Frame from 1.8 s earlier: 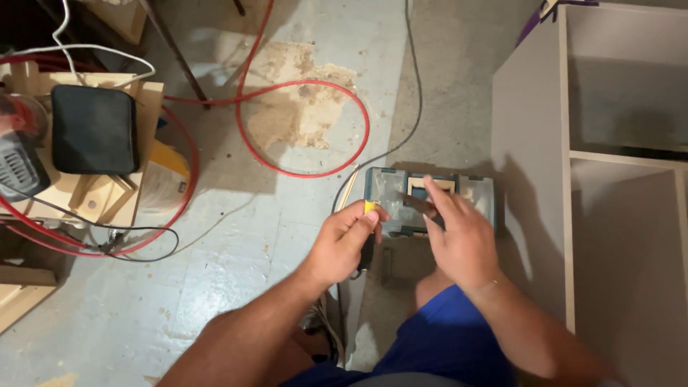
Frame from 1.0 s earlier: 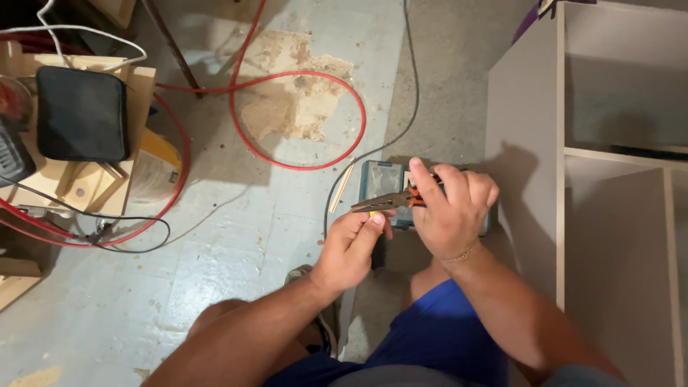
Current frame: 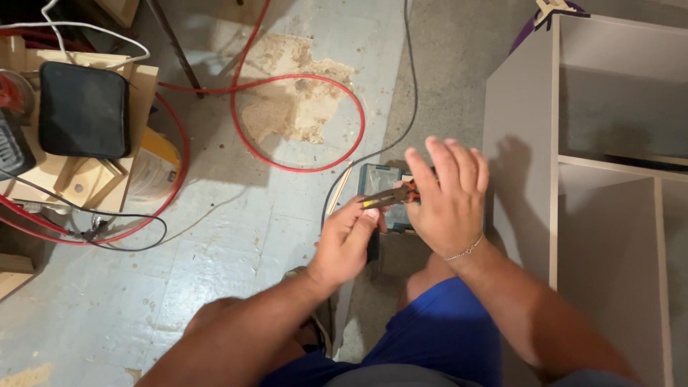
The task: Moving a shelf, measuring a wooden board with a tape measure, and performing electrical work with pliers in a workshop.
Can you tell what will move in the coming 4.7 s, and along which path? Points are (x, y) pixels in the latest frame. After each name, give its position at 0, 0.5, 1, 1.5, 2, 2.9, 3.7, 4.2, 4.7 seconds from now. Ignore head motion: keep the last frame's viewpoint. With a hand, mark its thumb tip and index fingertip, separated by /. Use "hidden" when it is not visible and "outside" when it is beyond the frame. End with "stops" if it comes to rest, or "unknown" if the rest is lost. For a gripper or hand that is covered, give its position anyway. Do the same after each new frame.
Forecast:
needle-nose pliers with orange and black handles: (400, 195) (425, 213) (411, 213) (398, 186) (397, 188) (402, 192) (397, 195) (399, 194) (420, 180)
left hand: (370, 207)/(385, 223) (369, 203)/(390, 203) (374, 204)/(393, 209) (373, 202)/(390, 216) (372, 203)/(386, 222) (376, 204)/(392, 223) (371, 199)/(392, 215) (372, 203)/(391, 221) (370, 194)/(387, 195)
right hand: (397, 178)/(412, 155) (400, 216)/(394, 205) (405, 210)/(407, 179) (408, 170)/(413, 143) (409, 166)/(413, 149) (423, 179)/(417, 175) (422, 187)/(413, 177) (426, 191)/(417, 185) (401, 186)/(393, 174)

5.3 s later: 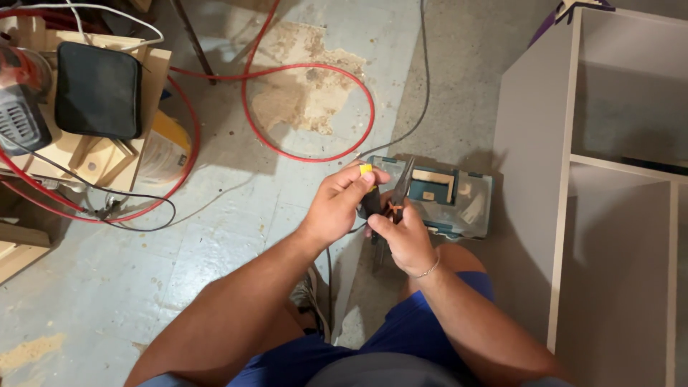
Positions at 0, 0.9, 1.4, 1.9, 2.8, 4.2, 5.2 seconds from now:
yellow and black tape measure: (371, 199) (376, 190) (386, 219) (384, 239) (371, 229) (374, 234) (375, 248)
needle-nose pliers with orange and black handles: (399, 196) (410, 187) (398, 191) (407, 255) (409, 231) (416, 238) (419, 242)
left hand: (369, 173)/(385, 177) (375, 196)/(376, 173) (377, 215)/(393, 195) (390, 226)/(395, 217) (384, 204)/(388, 203) (389, 211)/(387, 213) (392, 223)/(383, 235)
right hand: (369, 216)/(377, 206) (378, 200)/(389, 195) (403, 210)/(383, 208) (399, 215)/(383, 232) (398, 246)/(392, 245) (410, 253)/(412, 254) (418, 260)/(420, 265)

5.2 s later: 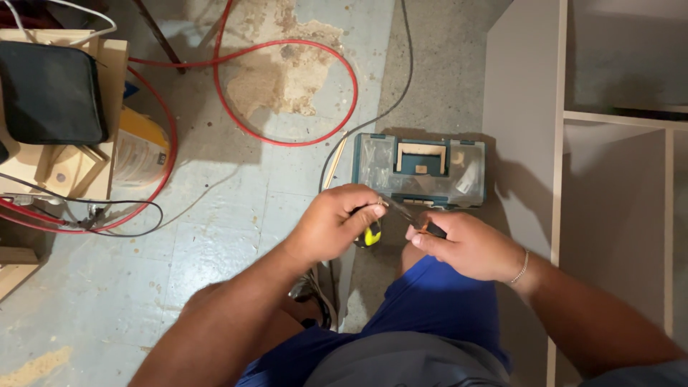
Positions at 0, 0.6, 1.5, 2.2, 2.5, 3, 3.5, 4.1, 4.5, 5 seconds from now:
yellow and black tape measure: (370, 232) (369, 228) (380, 191) (371, 198) (370, 196) (363, 187) (360, 189) stops
needle-nose pliers with orange and black handles: (415, 220) (407, 201) (423, 187) (404, 223) (402, 219) (400, 196) (413, 174) (403, 170) (401, 171) (399, 178)
left hand: (386, 205)/(377, 217) (369, 189)/(376, 196) (353, 177)/(369, 177) (359, 169)/(380, 171) (362, 172)/(381, 171) (381, 199)/(379, 172) (377, 197)/(374, 182) (379, 194)/(375, 184) (379, 195)/(371, 180) (378, 200)/(368, 178)
right hand: (416, 239)/(418, 243) (406, 220)/(397, 217) (382, 201)/(402, 187) (362, 219)/(386, 213) (361, 216)/(385, 209) (378, 205)/(383, 197) (429, 173)/(417, 145) (429, 158)/(413, 132) (424, 160)/(406, 137) (423, 166)/(400, 149)

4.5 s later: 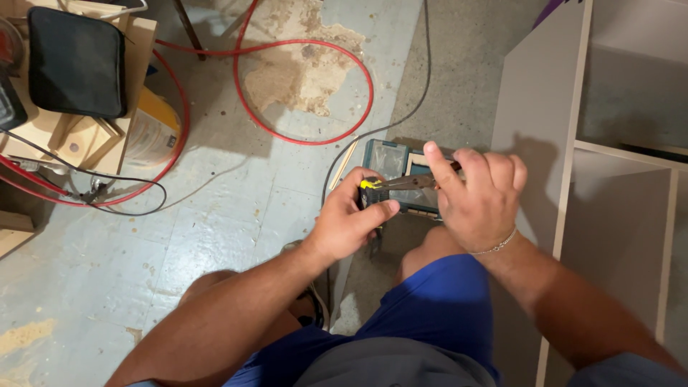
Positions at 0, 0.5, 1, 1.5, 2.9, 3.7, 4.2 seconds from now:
yellow and black tape measure: (372, 196) (371, 196) (373, 201) (372, 203) (378, 209) (385, 205) (388, 221)
needle-nose pliers with orange and black handles: (419, 182) (418, 189) (419, 191) (419, 194) (412, 212) (418, 190) (427, 166)
left hand: (394, 203)/(386, 187) (393, 208)/(385, 185) (395, 216)/(390, 197) (393, 215)/(389, 198) (377, 189)/(396, 186) (408, 210)/(398, 200) (400, 209)/(399, 219)
right hand: (443, 174)/(428, 150) (443, 180)/(422, 161) (446, 178)/(425, 161) (444, 184)/(422, 165) (390, 222)/(392, 190) (404, 196)/(411, 196) (407, 174)/(408, 169)

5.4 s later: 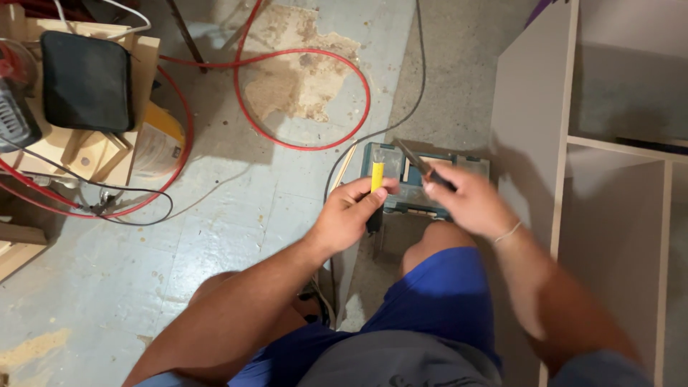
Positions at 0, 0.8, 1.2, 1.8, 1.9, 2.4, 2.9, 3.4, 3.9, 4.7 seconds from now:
yellow and black tape measure: (374, 211) (371, 213) (356, 211) (351, 221) (354, 224) (356, 199) (356, 222) (359, 225) (365, 207) (349, 224)
needle-nose pliers with orange and black handles: (426, 171) (421, 150) (429, 138) (464, 241) (466, 235) (490, 228) (497, 222) (518, 224) (462, 212) hidden
left hand: (385, 191)/(397, 184) (379, 186)/(394, 177) (372, 181)/(383, 185) (368, 226)/(365, 230) (367, 229)/(363, 232) (370, 201)/(355, 195) (368, 201)/(360, 198) (375, 183)/(367, 206) (374, 159)/(372, 180) (378, 186)/(359, 209)
right hand: (426, 186)/(423, 164) (433, 157)/(408, 142) (443, 162)/(423, 141) (441, 233)/(444, 240) (446, 226)/(439, 230) (474, 222)/(474, 226) (475, 218)/(478, 222) (504, 212)/(504, 217) (435, 225)/(445, 218) (434, 235)/(434, 233)

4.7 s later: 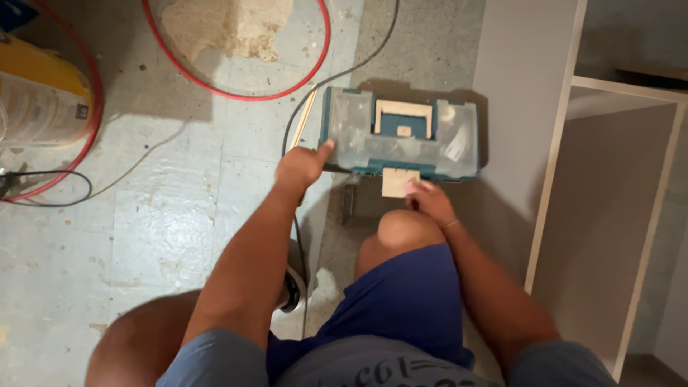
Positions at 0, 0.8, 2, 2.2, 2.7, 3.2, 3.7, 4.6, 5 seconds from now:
yellow and black tape measure: (302, 191) (280, 107) hidden hidden hidden hidden hidden hidden hidden
teal toolbox with clear lid: (401, 135) (400, 139) (361, 167) stops
left hand: (333, 142)/(314, 170) (297, 97)/(298, 96) unknown
right hand: (405, 191)/(406, 188) (392, 181)/(399, 141) unknown

